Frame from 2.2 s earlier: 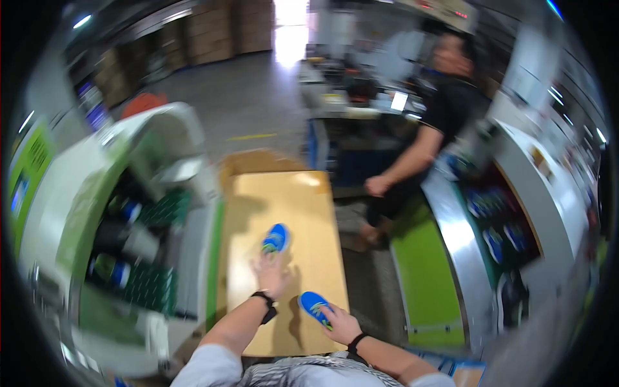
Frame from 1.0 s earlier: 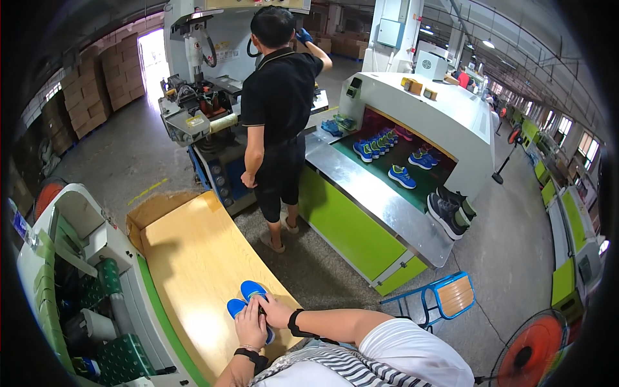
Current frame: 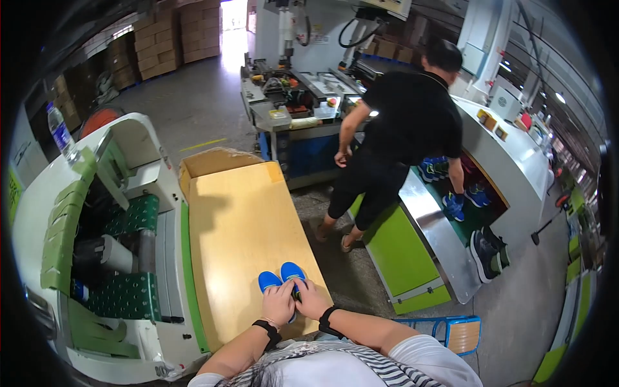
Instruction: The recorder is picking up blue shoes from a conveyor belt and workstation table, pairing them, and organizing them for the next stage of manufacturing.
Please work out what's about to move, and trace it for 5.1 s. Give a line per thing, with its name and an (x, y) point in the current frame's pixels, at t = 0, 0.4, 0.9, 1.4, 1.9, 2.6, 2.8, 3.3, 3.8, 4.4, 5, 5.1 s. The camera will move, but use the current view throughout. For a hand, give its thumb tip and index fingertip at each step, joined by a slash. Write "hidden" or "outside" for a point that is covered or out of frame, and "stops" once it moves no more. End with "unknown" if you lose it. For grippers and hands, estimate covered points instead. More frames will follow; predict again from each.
blue sneaker with green trim: hidden hidden hidden hidden hidden hidden (293, 108) (293, 108) (194, 234) (199, 244) (255, 301) (252, 304)
left hand: (290, 298)/(291, 283) (291, 297)/(291, 282) (299, 293)/(298, 278) (300, 292)/(299, 277) (300, 292)/(299, 277) (299, 293)/(299, 278) (299, 294)/(299, 279) (299, 294)/(297, 281) (206, 242)/(185, 237) (210, 257)/(201, 256) (244, 313)/(244, 309) (245, 319)/(244, 314)

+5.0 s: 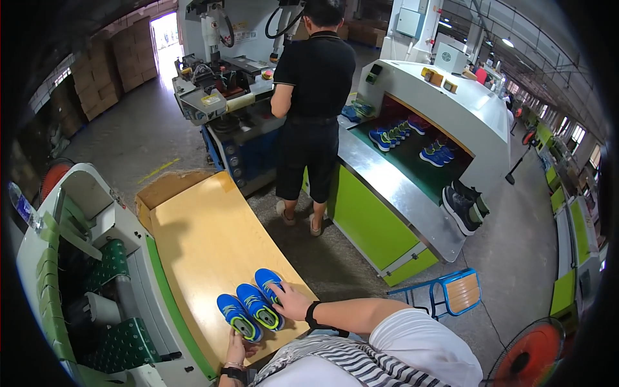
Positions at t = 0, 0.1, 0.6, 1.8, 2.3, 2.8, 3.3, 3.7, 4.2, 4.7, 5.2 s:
blue sneaker with green trim: (273, 289) (269, 291) (268, 288) (277, 281) (275, 288) (276, 287) (278, 286) (239, 260) (102, 263) (87, 274) (87, 274)
blue sneaker with green trim: hidden hidden hidden (198, 308) (196, 309) (196, 312) (202, 330) (206, 331) (113, 348) (105, 351) (105, 351)
blue sneaker with green trim: hidden hidden hidden hidden hidden hidden hidden hidden (172, 301) (189, 321) (197, 318)
left hand: (236, 331)/(235, 326) (238, 336)/(237, 332) (265, 310)/(254, 299) (277, 306)/(261, 293) (207, 306)/(184, 298) (198, 316)/(195, 303) (221, 337)/(193, 328) (213, 331)/(194, 331) (117, 331)/(104, 354) (204, 325)/(176, 328) (205, 318)/(188, 329)

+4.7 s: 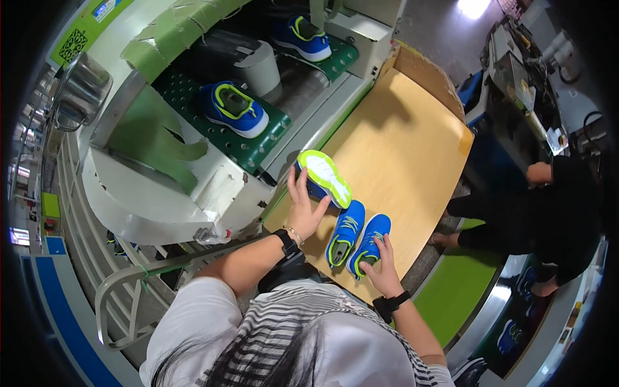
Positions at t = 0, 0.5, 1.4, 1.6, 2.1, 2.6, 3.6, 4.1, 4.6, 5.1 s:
blue sneaker with green trim: (369, 246) (375, 246) (400, 248) (406, 193) (300, 45) (293, 33) stops
blue sneaker with green trim: (344, 234) (344, 234) (344, 234) (344, 234) (344, 234) (388, 241) (391, 241) stops
blue sneaker with green trim: (323, 179) (326, 180) (343, 168) (269, 142) (217, 122) (217, 112) stops
blue sneaker with green trim: hidden hidden hidden hidden hidden (430, 115) (406, 134) (395, 164) (358, 230) (359, 243)
left hand: (326, 196)/(305, 166) (330, 188)/(305, 172) (353, 171)/(326, 147) (314, 160)/(265, 128) (289, 131)/(243, 112) (372, 265)/(381, 254) (389, 159)/(390, 142) (385, 170)/(387, 142) (350, 230)/(352, 203) (358, 235)/(344, 211)
right hand: (359, 264)/(372, 237) (372, 262)/(387, 238) (392, 257)/(419, 246) (405, 210)/(432, 191) (335, 74)/(337, 37) (379, 256)/(397, 240) (375, 256)/(396, 240) (371, 253)/(394, 237) (374, 249)/(394, 233) (374, 247)/(395, 232)

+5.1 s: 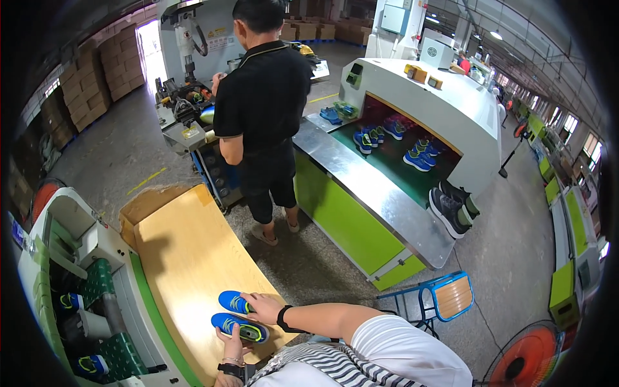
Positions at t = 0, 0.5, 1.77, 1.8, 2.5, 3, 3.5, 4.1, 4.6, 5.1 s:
blue sneaker with green trim: hidden (167, 263) (213, 347) (219, 349) (230, 348) stops
left hand: (235, 326)/(217, 326) (231, 331)/(219, 329) (235, 351)/(208, 344) (241, 351)/(213, 346) (236, 318)/(226, 314) (231, 320)/(224, 318) (233, 321)/(226, 318) (231, 320)/(224, 317) stops
right hand: (249, 316)/(241, 294) (248, 316)/(241, 295) (257, 313)/(250, 290) (257, 314)/(249, 291) (396, 296)/(398, 294) (395, 272)/(392, 269) (541, 299)/(542, 297) (568, 297)/(571, 295) (558, 307)/(567, 296) (555, 283)/(537, 290)

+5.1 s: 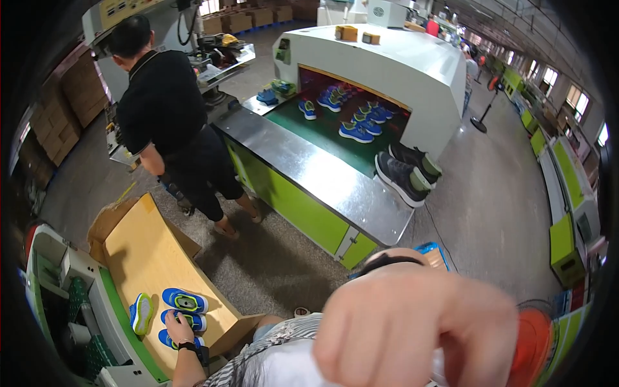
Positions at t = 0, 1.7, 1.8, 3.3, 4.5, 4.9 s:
blue sneaker with green trim: (185, 301) (185, 301) (185, 301) (186, 304) (56, 304) (56, 304)
blue sneaker with green trim: (185, 320) (185, 316) (185, 316) (172, 325) (172, 325) (175, 306)
blue sneaker with green trim: (141, 314) (141, 314) (141, 314) (127, 316) (71, 343) (71, 343)
left hand: (178, 315)/(173, 312) (179, 311)/(175, 309) (179, 311)/(175, 308) (151, 312)/(146, 318) (158, 336)/(142, 337) (163, 320)/(160, 320)
right hand: (471, 386)/(432, 369) outside outside (213, 308)/(204, 286) (157, 317)/(141, 301) (199, 310)/(190, 290)

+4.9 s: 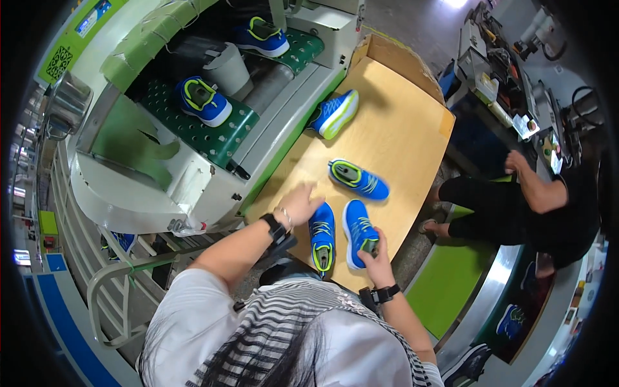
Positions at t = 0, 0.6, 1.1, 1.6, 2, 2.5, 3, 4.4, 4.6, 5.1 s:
blue sneaker with green trim: (360, 233) (364, 236) (359, 246) (359, 246) (359, 246) (359, 246) (357, 240) (378, 235) (365, 228) (369, 222)
blue sneaker with green trim: (322, 237) (322, 237) (322, 237) (322, 237) (322, 237) (322, 237) (322, 237) (322, 237) (343, 236) (342, 230)
blue sneaker with green trim: (358, 180) (368, 183) (368, 186) (388, 166) (291, 33) (259, 38) stops
blue sneaker with green trim: (333, 114) (333, 114) (338, 117) (363, 134) (235, 95) (197, 112) stops
blue sneaker with green trim: hidden hidden hidden hidden hidden (381, 114) (322, 129) (327, 232) (330, 229) (327, 221)
left hand: (322, 199)/(313, 186) (363, 203)/(355, 180) (330, 127)/(311, 117) (360, 148)/(353, 130) (259, 139)/(221, 125) (304, 165)/(267, 137) (315, 135)/(298, 131) (329, 232)/(322, 214) (345, 226)/(343, 211) (339, 216)/(340, 209)
right hand: (359, 254)/(374, 228) (360, 259)/(378, 238) (353, 195)/(384, 181) (394, 180)/(404, 174) (320, 48)/(328, 27) (349, 220)/(360, 191) (343, 263)/(365, 235) (370, 246)/(378, 230) (354, 246)/(364, 219) (353, 240)/(363, 213)

